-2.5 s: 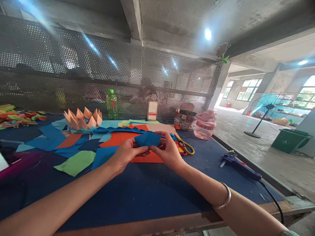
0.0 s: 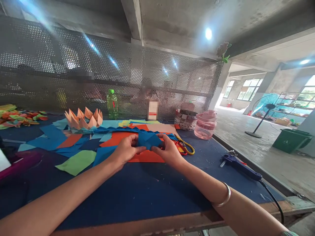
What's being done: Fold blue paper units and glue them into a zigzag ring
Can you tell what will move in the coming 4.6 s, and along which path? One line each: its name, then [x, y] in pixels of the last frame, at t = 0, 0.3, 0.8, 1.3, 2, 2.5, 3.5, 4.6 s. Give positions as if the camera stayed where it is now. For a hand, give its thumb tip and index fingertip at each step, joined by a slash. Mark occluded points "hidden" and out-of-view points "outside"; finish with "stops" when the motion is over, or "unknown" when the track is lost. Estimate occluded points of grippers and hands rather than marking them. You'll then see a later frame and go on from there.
left hand: [150, 147]/[146, 141] [149, 146]/[144, 139] [149, 147]/[145, 141] [149, 147]/[147, 143] [146, 142]/[145, 142] [145, 141]/[145, 140] [147, 143]/[147, 141] [150, 149]/[152, 148]
right hand: [152, 148]/[154, 138] [152, 149]/[153, 139] [152, 150]/[153, 140] [151, 149]/[153, 140] [152, 150]/[153, 138] [158, 145]/[151, 139] [150, 152]/[145, 151] [151, 147]/[155, 148]

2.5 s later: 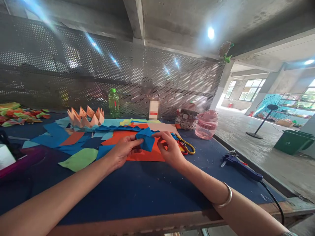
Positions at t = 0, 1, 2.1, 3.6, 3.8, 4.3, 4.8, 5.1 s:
left hand: [147, 140]/[146, 139] [148, 142]/[148, 140] [151, 148]/[153, 147] [152, 150]/[152, 148] [153, 148]/[151, 152] [154, 149]/[150, 152] stops
right hand: [159, 144]/[152, 138] [151, 151]/[146, 150] [152, 146]/[156, 147] [152, 149]/[156, 134] stops

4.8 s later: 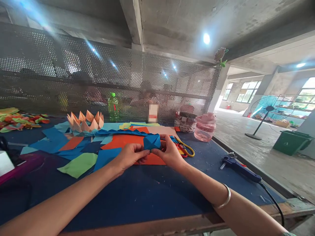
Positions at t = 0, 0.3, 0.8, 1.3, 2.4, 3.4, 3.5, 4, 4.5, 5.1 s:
folded blue paper unit: [152, 142] [151, 142] [150, 142] [150, 142] [149, 143] [150, 143] [151, 143] [151, 147] [149, 148] [148, 149]
left hand: [154, 152]/[149, 156] [152, 151]/[148, 155] [151, 149]/[146, 155] [151, 150]/[145, 154] [150, 151]/[145, 154] [150, 150]/[144, 154] [150, 149]/[143, 154] [150, 150]/[143, 156] [147, 145]/[143, 149] [148, 145]/[145, 148]
right hand: [152, 151]/[156, 139] [153, 150]/[156, 139] [154, 149]/[157, 138] [154, 150]/[158, 138] [153, 151]/[156, 141] [153, 151]/[155, 142] [153, 152]/[155, 143] [156, 142]/[156, 141] [154, 149]/[153, 149] [153, 152]/[152, 152]

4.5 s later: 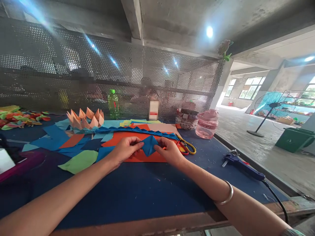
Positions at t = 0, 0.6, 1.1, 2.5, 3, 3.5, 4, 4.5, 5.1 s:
folded blue paper unit: [149, 146] [149, 146] [147, 147] [150, 144] [150, 142] [150, 141] [150, 142] [150, 140] [151, 139]
left hand: [147, 143]/[143, 147] [148, 142]/[145, 145] [147, 140]/[143, 144] [152, 152]/[153, 147] [151, 152]/[153, 151] [150, 150]/[152, 150] [147, 150]/[152, 150] [148, 146]/[152, 150] [149, 143]/[149, 148]
right hand: [155, 146]/[154, 146] [153, 149]/[153, 149] [152, 146]/[154, 140] [153, 152]/[151, 148] [154, 149]/[153, 149] [154, 149]/[148, 148] [155, 149]/[148, 149] [155, 149]/[147, 150] [157, 140]/[162, 132]

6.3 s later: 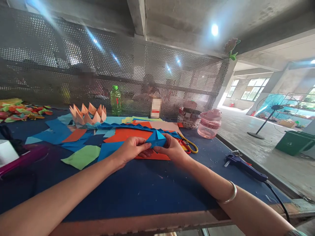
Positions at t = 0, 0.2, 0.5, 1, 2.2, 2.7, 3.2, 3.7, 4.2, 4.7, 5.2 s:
right hand: [153, 148]/[157, 138] [153, 147]/[156, 139] [157, 140]/[158, 136] [157, 142]/[159, 135] [157, 147]/[154, 147] [157, 145]/[153, 144] [157, 145]/[151, 146] [156, 146]/[151, 147] [155, 147]/[150, 148] [155, 141]/[163, 130] [154, 147]/[160, 133]

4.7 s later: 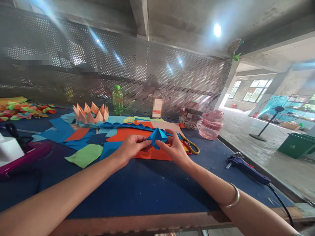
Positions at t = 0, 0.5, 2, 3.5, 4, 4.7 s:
left hand: [155, 142]/[153, 145] [156, 144]/[154, 148] [157, 146]/[155, 148] [155, 140]/[154, 147] [157, 143]/[155, 150] [157, 144]/[154, 153]
right hand: [157, 141]/[165, 130] [156, 147]/[162, 133] [158, 143]/[161, 134] [160, 142]/[161, 143] [160, 140]/[162, 143] [161, 140]/[164, 144]

